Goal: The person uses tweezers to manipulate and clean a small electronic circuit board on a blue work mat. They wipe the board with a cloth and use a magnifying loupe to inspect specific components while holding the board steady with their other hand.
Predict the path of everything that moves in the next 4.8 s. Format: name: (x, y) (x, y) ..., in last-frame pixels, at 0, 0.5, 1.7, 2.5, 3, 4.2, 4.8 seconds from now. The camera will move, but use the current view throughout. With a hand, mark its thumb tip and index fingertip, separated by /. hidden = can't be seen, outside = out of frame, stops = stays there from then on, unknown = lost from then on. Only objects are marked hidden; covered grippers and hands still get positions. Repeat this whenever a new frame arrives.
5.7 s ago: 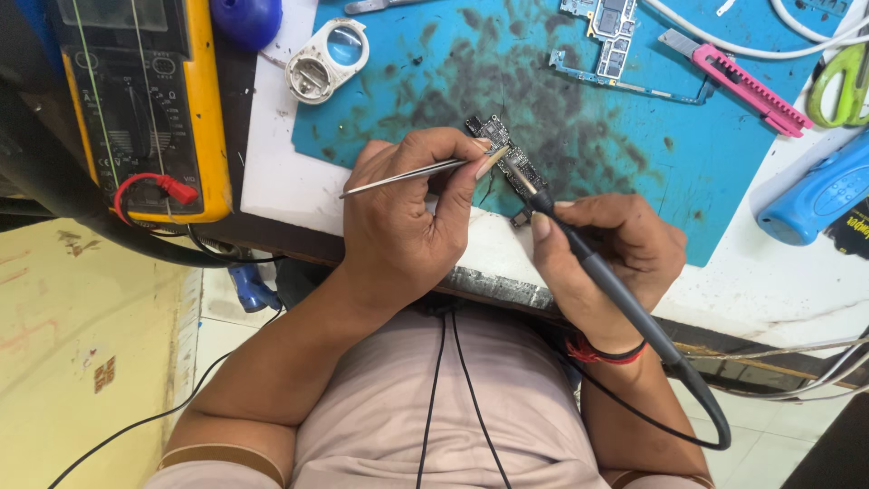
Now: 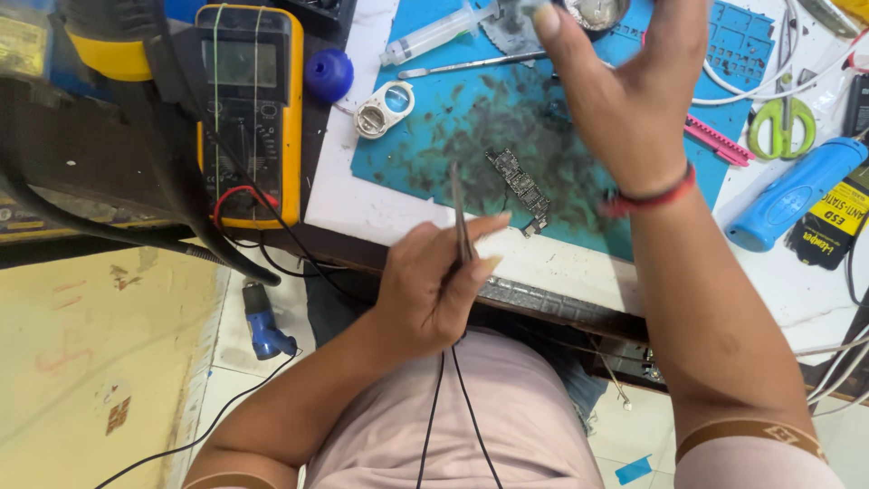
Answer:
metal tweezers: (462, 228) (590, 188) (620, 211) (638, 198) (611, 193) (613, 201) (614, 202)
small narrow circuit board: (519, 187) (519, 187) (519, 187) (519, 180) (518, 168) (527, 146) (534, 134)
left hand: (491, 259)/(501, 223) (546, 258)/(537, 244) (526, 225)/(530, 211) (538, 217)/(527, 120) (511, 196)/(524, 135) (515, 190)/(505, 158) (516, 189)/(506, 157)

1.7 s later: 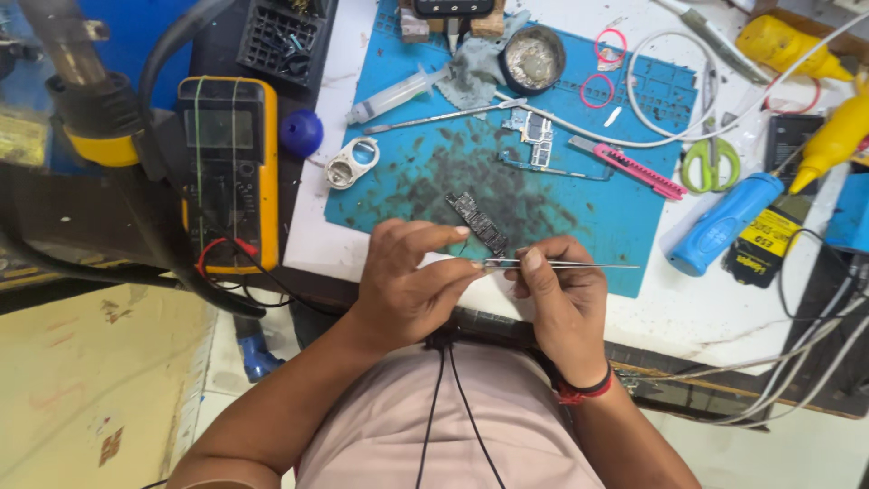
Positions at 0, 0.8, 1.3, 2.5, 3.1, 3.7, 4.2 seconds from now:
metal tweezers: (559, 265) (581, 248) (556, 243) (557, 252) (557, 253) (558, 257) (607, 183)
left hand: (475, 278)/(474, 268) (489, 267)/(471, 184) (464, 247)/(471, 195) (468, 241)/(458, 212) (468, 241)/(459, 211) (476, 247)/(474, 229) (478, 250)/(452, 247)
right hand: (530, 257)/(523, 262) (543, 239)/(552, 224) (521, 232)/(533, 214) (516, 232)/(525, 225) (517, 231)/(526, 225) (515, 244)/(529, 233) (559, 166)/(570, 145)

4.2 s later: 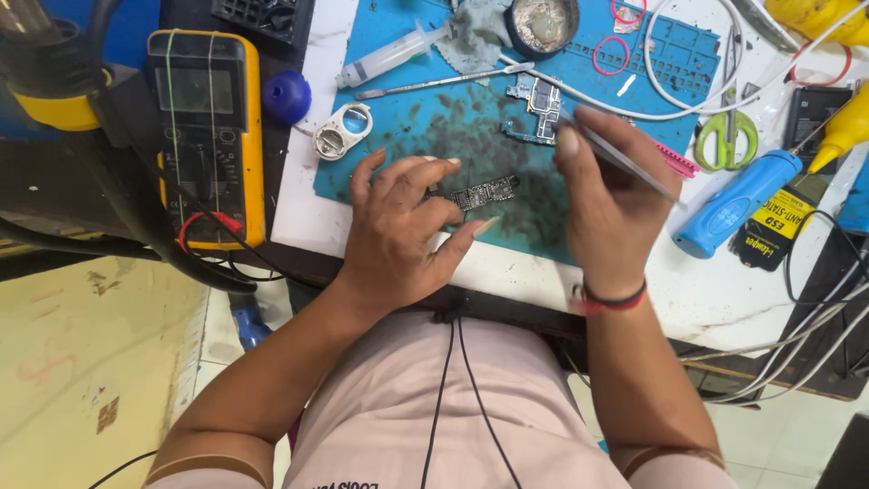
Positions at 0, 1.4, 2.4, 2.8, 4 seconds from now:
metal tweezers: (619, 160) (604, 278) (516, 275) (549, 289) (530, 265)
grey cleaning cloth: (474, 35) (493, 262) (494, 250) (528, 239) (491, 244)
left hand: (478, 231)/(451, 227) (513, 215)/(532, 211) (492, 210)/(527, 210) (512, 269)/(520, 229) (466, 208)/(466, 183)
right hand: (568, 142)/(581, 118) (565, 269)/(573, 244) (505, 277)/(503, 266) (526, 262)/(533, 249) (503, 238)/(506, 223)

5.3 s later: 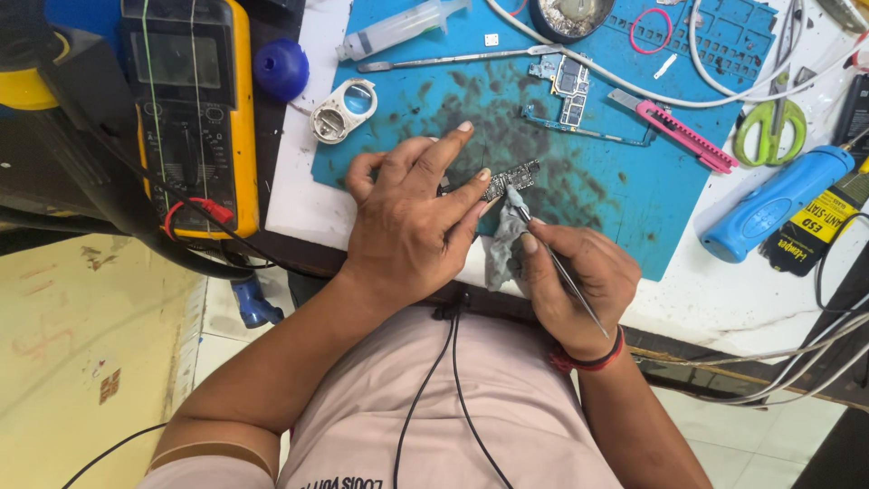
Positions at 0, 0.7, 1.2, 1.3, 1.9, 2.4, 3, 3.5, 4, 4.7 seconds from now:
metal tweezers: (559, 266) (554, 257) (553, 262) (558, 266) (555, 260) (580, 255) (602, 245) (587, 246) (582, 245) (584, 258)
small narrow circuit board: (497, 183) (496, 183) (496, 184) (496, 183) (496, 183) (516, 167) stops
grey cleaning cloth: (506, 242) (500, 233) (500, 237) (503, 243) (501, 239) (518, 225) (539, 211) (526, 216) (525, 215) (517, 234)
white folding magnifying loupe: (344, 111) (344, 111) (344, 111) (344, 111) (344, 111) (344, 111) (401, 145) (490, 198) stops
left hand: (482, 210)/(487, 181) (484, 212)/(486, 180) (483, 211)/(486, 182) (484, 210)/(485, 181) (483, 213)/(487, 181) (429, 166)/(389, 113) (420, 164)/(392, 111) (499, 218)/(488, 169) stops
right hand: (530, 235)/(538, 226) (526, 229)/(532, 215) (526, 231)/(532, 220) (530, 234)/(534, 226) (526, 231)/(532, 219) (552, 221)/(557, 210) (574, 216)/(591, 201) (549, 224)/(561, 201) (547, 221)/(559, 203) (540, 231)/(552, 222)

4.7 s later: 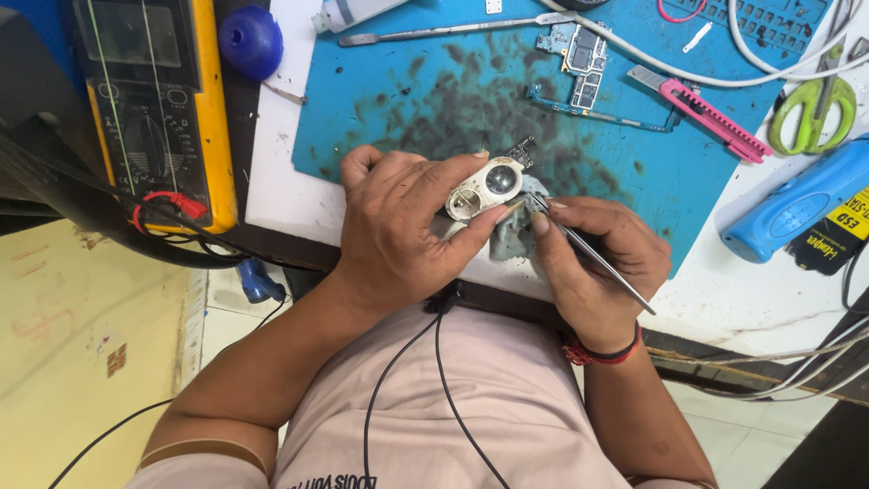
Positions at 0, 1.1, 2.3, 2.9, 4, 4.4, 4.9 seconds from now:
metal tweezers: (589, 251) (584, 255) (584, 257) (585, 260) (574, 269) stops
right hand: (543, 220)/(556, 212) (532, 219)/(546, 212) (535, 222)/(549, 218) (537, 225)/(548, 222) (532, 238)/(549, 239) (528, 235)/(546, 233) (531, 234)/(547, 232)

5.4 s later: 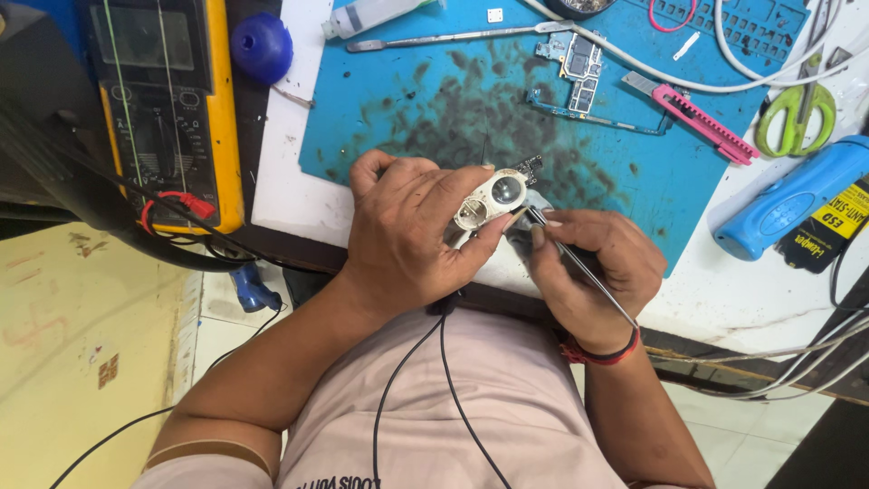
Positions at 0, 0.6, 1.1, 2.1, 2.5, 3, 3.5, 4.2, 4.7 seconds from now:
metal tweezers: (582, 266) (582, 268) (581, 268) (579, 264) (597, 258) (616, 247) (609, 258) (583, 256) (583, 248)
small narrow circuit board: (527, 168) (527, 168) (527, 168) (527, 168) (527, 168) (527, 168) (501, 180) (484, 170) (486, 171)
grey cleaning cloth: (525, 225) (525, 227) (524, 227) (522, 227) (538, 217) (549, 204) (538, 217) (520, 210) (524, 207)
white folding magnifying loupe: (489, 201) (490, 201) (491, 200) (491, 200) (490, 197) (431, 117) (460, 121) stops
left hand: (504, 217)/(490, 171) (504, 217)/(491, 171) (504, 217)/(490, 169) (505, 217)/(492, 170) (503, 216)/(487, 166) (493, 218)/(480, 167) (476, 212)/(488, 172) stops
right hand: (539, 232)/(556, 231) (541, 233)/(557, 233) (540, 233)/(557, 233) (539, 233)/(553, 230) (557, 224)/(575, 225) (577, 210)/(595, 207) (563, 226)/(578, 225) (538, 227)/(553, 226) (539, 223)/(554, 221)

